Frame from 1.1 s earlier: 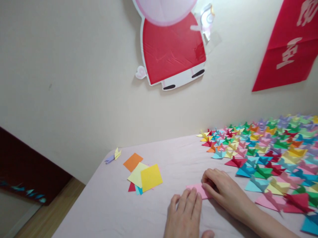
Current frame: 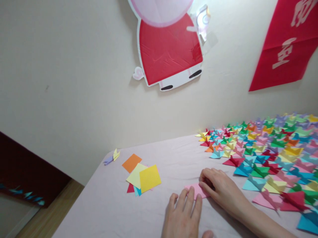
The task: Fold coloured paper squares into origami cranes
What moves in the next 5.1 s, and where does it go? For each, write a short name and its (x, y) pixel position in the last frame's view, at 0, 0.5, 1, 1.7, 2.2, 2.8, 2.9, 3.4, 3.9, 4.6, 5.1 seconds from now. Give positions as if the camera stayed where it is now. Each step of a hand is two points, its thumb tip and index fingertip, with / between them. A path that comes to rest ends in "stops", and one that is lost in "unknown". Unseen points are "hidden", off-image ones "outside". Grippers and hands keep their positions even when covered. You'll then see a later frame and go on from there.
left hand: (214, 233)/(200, 196) (210, 226)/(199, 198) (216, 230)/(200, 198) (215, 224)/(200, 198) (218, 231)/(200, 199) (201, 214)/(198, 203) (197, 204)/(196, 199) (190, 200)/(193, 195) (178, 201)/(188, 185) (202, 225)/(193, 197) (204, 229)/(195, 209)
right hand: (203, 182)/(204, 187) (202, 181)/(203, 186) (203, 191)/(200, 185) (209, 195)/(200, 184) (219, 198)/(201, 181) (207, 192)/(200, 181) (209, 195)/(200, 181) (209, 196)/(200, 181) (209, 195)/(200, 181) (205, 195)/(197, 182) (202, 200)/(191, 183)

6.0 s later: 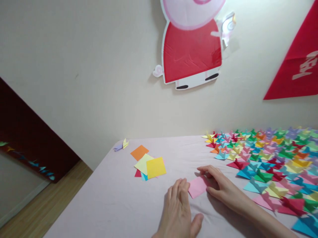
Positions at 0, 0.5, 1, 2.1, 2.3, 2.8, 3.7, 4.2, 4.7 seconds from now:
pink paper square: (197, 186) (198, 187) (202, 193) (200, 186) (199, 185) stops
left hand: (192, 215)/(190, 186) (193, 214)/(191, 183) (195, 212)/(193, 183) (196, 194)/(196, 195) (190, 188)/(191, 179) (201, 208)/(201, 193) (208, 218)/(202, 190) (209, 220)/(203, 189) (210, 221)/(201, 190)
right hand: (211, 189)/(198, 171) (210, 189)/(197, 176) (210, 191)/(206, 193) (207, 192)/(209, 199) (206, 180)/(209, 188) (204, 179)/(205, 185) stops

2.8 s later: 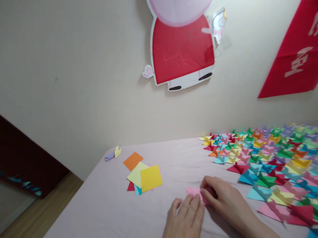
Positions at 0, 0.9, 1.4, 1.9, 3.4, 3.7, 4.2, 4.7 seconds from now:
pink paper square: (196, 194) (196, 194) (198, 195) (198, 195) (199, 195) (204, 197) stops
left hand: (203, 223)/(202, 204) (212, 236)/(203, 201) outside/(203, 200) outside/(202, 200) (207, 236)/(196, 209) (201, 218)/(198, 202) (200, 204)/(196, 201) (201, 205)/(197, 201)
right hand: (204, 189)/(206, 195) (206, 189)/(206, 194) (206, 188)/(206, 194) (206, 188)/(206, 193) (217, 203)/(201, 189) (223, 207)/(205, 189) (208, 201)/(204, 200) (209, 205)/(203, 202)

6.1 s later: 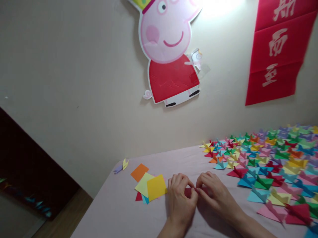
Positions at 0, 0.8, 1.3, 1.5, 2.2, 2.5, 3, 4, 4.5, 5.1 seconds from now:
pink paper square: (190, 192) (195, 187) (197, 187) (192, 181) (190, 176) (190, 177) (189, 179) (188, 174) (195, 178) (193, 180)
left hand: (188, 191)/(192, 190) (192, 186)/(194, 184) (192, 186)/(193, 189) (186, 180)/(185, 184) (184, 175)/(183, 182) (182, 175)/(182, 182) (182, 175)/(182, 182) (181, 174)/(183, 181) (186, 176)/(187, 183) (193, 184)/(181, 169)
right hand: (197, 186)/(200, 193) (201, 181)/(203, 187) (203, 181)/(204, 186) (209, 174)/(209, 176) (200, 178)/(198, 174) (201, 178)/(198, 174) (199, 182)/(197, 180) (200, 178)/(197, 174) (195, 182)/(194, 182) (195, 179)/(195, 182)

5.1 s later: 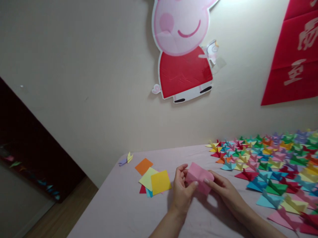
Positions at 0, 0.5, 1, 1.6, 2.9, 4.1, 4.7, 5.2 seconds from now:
left hand: (199, 182)/(187, 166) (198, 183)/(196, 174) (196, 181)/(196, 181) (196, 177)/(190, 169) (201, 185)/(195, 171) (196, 179)/(197, 179) (196, 177)/(197, 179) (195, 176)/(195, 180)
right hand: (203, 178)/(201, 180) (206, 177)/(205, 169) (204, 179)/(203, 183) (207, 176)/(205, 166) (206, 178)/(205, 179) (202, 181)/(201, 179) (202, 180)/(204, 184) (203, 180)/(205, 186)

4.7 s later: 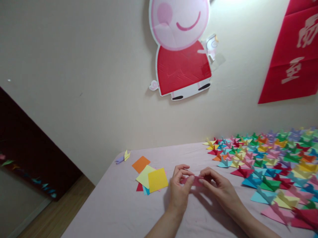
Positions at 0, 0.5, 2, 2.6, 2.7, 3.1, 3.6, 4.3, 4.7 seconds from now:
pink paper square: (196, 180) (195, 182) (198, 177) (198, 180) (198, 181) (196, 184) (194, 180) (197, 184) (196, 189)
left hand: (193, 175)/(193, 177) (191, 173)/(192, 178) (194, 177)/(197, 181) (196, 179)/(197, 183) (196, 179)/(197, 183) (193, 178)/(194, 183) (200, 183)/(198, 182) (195, 186)/(196, 178) (198, 205)/(202, 198)

